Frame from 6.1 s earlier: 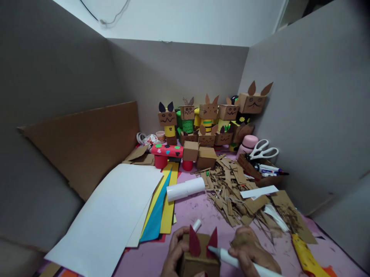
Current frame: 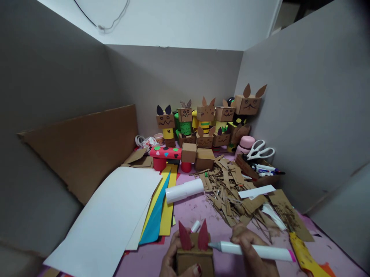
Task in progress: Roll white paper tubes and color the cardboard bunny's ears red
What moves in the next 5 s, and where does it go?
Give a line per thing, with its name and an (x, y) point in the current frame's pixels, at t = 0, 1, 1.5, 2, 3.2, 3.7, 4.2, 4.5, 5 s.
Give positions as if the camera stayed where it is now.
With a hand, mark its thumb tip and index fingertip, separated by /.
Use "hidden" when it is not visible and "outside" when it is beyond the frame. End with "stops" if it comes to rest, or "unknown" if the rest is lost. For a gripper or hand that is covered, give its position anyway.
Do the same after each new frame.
cardboard bunny head with red ears: hidden hidden hidden (198, 252) hidden hidden (210, 270) stops
white marker with pink end: (253, 251) (257, 253) (255, 250) (247, 236) (288, 260) (293, 239) (251, 227) (233, 231) (233, 227)
right hand: (246, 238)/(237, 248) (241, 239)/(233, 247) (244, 236)/(235, 246) (234, 227)/(230, 219) (278, 255)/(263, 229) (288, 228)/(272, 210) (245, 216)/(231, 216) (231, 219)/(225, 229) (230, 217)/(227, 229)

